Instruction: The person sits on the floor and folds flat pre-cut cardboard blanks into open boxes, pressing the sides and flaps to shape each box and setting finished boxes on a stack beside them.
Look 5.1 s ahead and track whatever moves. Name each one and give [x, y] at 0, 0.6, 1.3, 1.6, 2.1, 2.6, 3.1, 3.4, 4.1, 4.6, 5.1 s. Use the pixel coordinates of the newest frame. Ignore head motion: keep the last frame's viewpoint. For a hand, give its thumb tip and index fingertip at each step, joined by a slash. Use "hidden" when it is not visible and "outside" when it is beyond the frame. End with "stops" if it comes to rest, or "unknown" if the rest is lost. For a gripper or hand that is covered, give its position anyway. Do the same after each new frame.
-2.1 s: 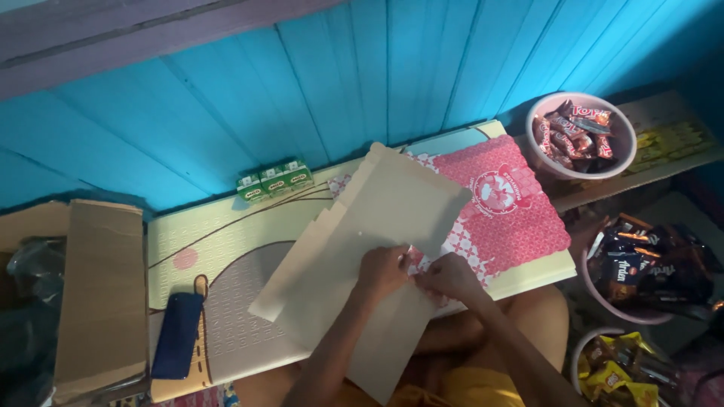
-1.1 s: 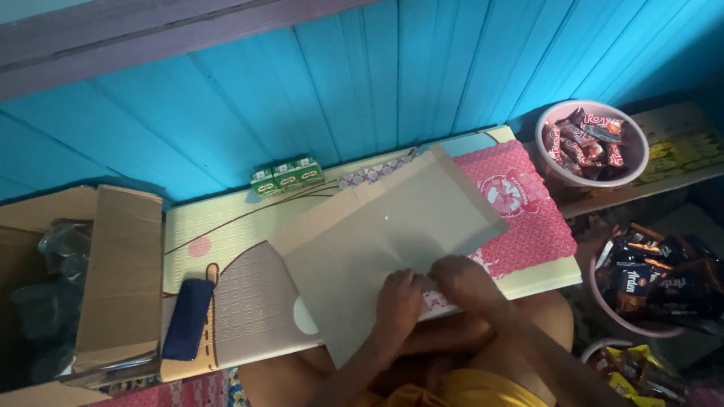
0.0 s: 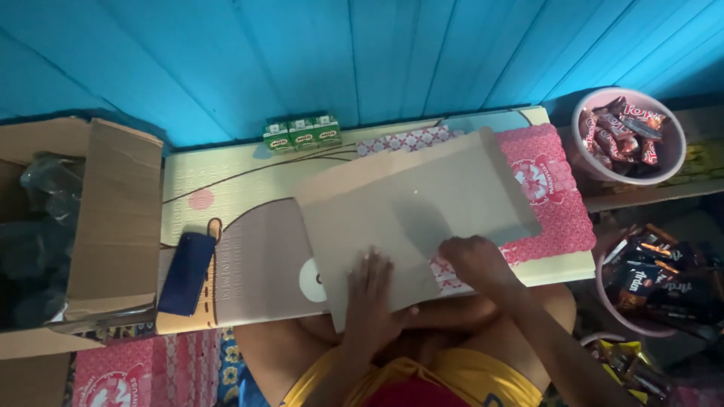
grey cardboard box blank with pink printed underside: [402, 220] [415, 209] [420, 212] [419, 210] stops
left hand: [421, 307]/[388, 261] [407, 293]/[388, 249] [398, 302]/[395, 277] [406, 295]/[405, 274] [420, 282]/[419, 263] [419, 284]/[417, 259] [408, 282]/[407, 260] [410, 283]/[410, 261] [403, 283]/[402, 263] [398, 284]/[397, 264] [392, 286]/[390, 263]
right hand: [450, 260]/[447, 261] [445, 266]/[440, 233] [406, 319]/[419, 269] [425, 293]/[421, 262] [426, 282]/[425, 264] [413, 287]/[416, 270] [409, 297]/[415, 261] [406, 300]/[414, 263] [391, 325]/[402, 264] [385, 320]/[393, 269] [384, 316]/[391, 262]

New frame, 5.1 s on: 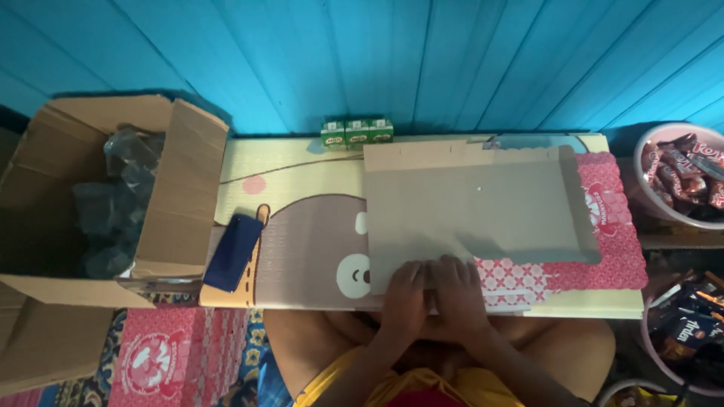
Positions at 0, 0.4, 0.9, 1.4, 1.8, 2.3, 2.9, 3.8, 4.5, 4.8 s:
grey cardboard box blank with pink printed underside: [462, 215] [460, 218] [458, 216] [457, 217] [452, 216] [455, 216] [455, 215] [466, 217] [509, 225] [508, 223]
left hand: [426, 290]/[427, 267] [421, 286]/[422, 270] [416, 290]/[417, 265] [404, 287]/[406, 268] [397, 293]/[392, 262] [395, 286]/[375, 251] [397, 285]/[374, 248] [407, 287]/[384, 252] [492, 314]/[492, 290] [547, 269]/[544, 233]
right hand: [414, 318]/[429, 266] [421, 308]/[423, 269] [410, 306]/[418, 265] [411, 308]/[416, 262] [404, 320]/[405, 266] [394, 319]/[399, 267] [396, 314]/[397, 272] [412, 285]/[414, 270] [540, 324]/[541, 298] [563, 297]/[585, 284]

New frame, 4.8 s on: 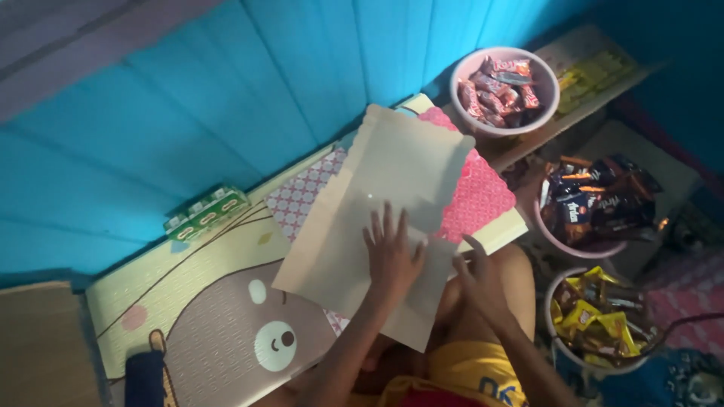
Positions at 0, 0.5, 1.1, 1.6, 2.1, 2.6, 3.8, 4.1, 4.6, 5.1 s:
left hand: [426, 247]/[408, 217] [426, 234]/[407, 205] [423, 237]/[405, 206] [424, 238]/[406, 207] [420, 243]/[406, 214] [420, 246]/[407, 217] [412, 264]/[403, 234] [412, 266]/[403, 236] [412, 274]/[403, 242] [410, 276]/[403, 243]
right hand: [454, 260]/[466, 236] [437, 256]/[445, 237] [437, 264]/[459, 236] [437, 263]/[449, 249] [433, 259]/[446, 246] [428, 259]/[443, 243] [420, 274]/[438, 251] [420, 277]/[442, 252] [417, 273]/[443, 249] [418, 276]/[429, 248]

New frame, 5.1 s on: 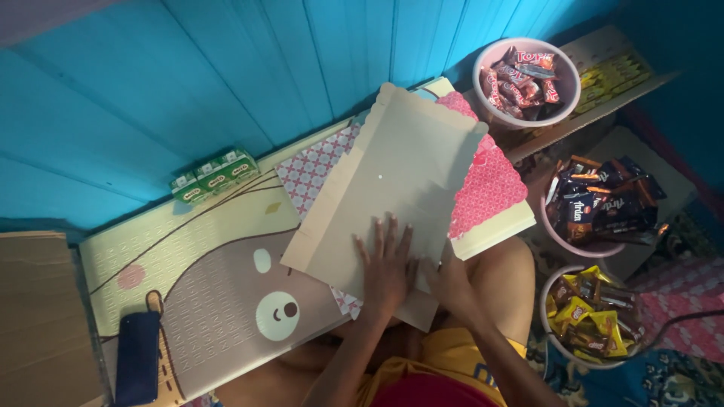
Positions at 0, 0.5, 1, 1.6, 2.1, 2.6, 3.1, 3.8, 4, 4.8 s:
grey cardboard box blank with pink printed underside: [384, 206] [383, 204] [384, 205] [393, 242] [344, 264] [321, 269] [336, 265] stops
left hand: [415, 259]/[411, 227] [408, 269]/[406, 236] [407, 267]/[404, 233] [337, 265]/[311, 235] [342, 345]/[332, 325] [358, 352]/[358, 341] [348, 188]/[335, 159] [345, 202]/[347, 195] [341, 196]/[346, 191] [341, 200]/[338, 200]
right hand: [423, 260]/[436, 234] [410, 267]/[434, 229] [408, 271]/[431, 231] [489, 276]/[479, 239] [387, 190]/[369, 181] [340, 228]/[337, 183] [349, 245]/[351, 200] [342, 247]/[349, 201] stops

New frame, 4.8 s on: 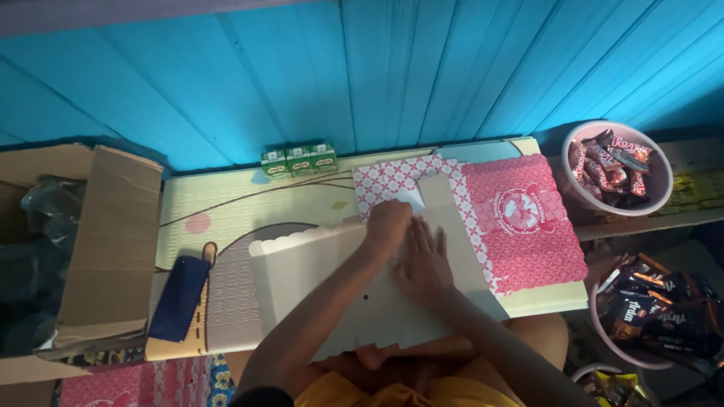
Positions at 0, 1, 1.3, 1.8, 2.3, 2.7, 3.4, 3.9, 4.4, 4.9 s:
left hand: [403, 221]/[399, 220] [392, 224]/[393, 225] [392, 225]/[393, 226] [384, 221]/[384, 225] [385, 226]/[386, 228] [377, 227]/[376, 231] [377, 228]/[382, 225] [370, 226]/[377, 226] stops
right hand: [396, 263]/[407, 224] [390, 260]/[397, 225] [390, 260]/[397, 226] [391, 260]/[391, 226] [387, 263]/[387, 228] [386, 263]/[386, 227] [382, 262]/[378, 230] [381, 262]/[376, 230] [378, 259]/[374, 230] [377, 258]/[374, 231]

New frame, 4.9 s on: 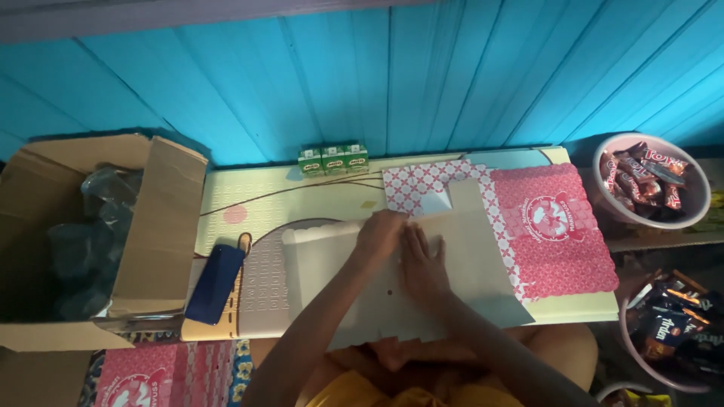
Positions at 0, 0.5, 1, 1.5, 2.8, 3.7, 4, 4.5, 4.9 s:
grey cardboard box blank with pink printed underside: [402, 274] [403, 273] [404, 273] [402, 274] [402, 276] [625, 232] [487, 244] [433, 235] [428, 235]
left hand: [398, 229]/[405, 226] [399, 233]/[405, 225] [399, 235]/[408, 221] [400, 235]/[406, 228] [400, 354]/[400, 330] [505, 343]/[508, 243] [500, 342]/[520, 281] [391, 336]/[386, 303] [402, 329]/[389, 298]
right hand: [402, 261]/[400, 234] [399, 263]/[395, 241] [400, 274]/[386, 241] [395, 287]/[385, 239] [439, 216]/[435, 211] [578, 341]/[585, 325] [472, 323]/[478, 311] [432, 311]/[432, 293] [456, 311]/[452, 294]

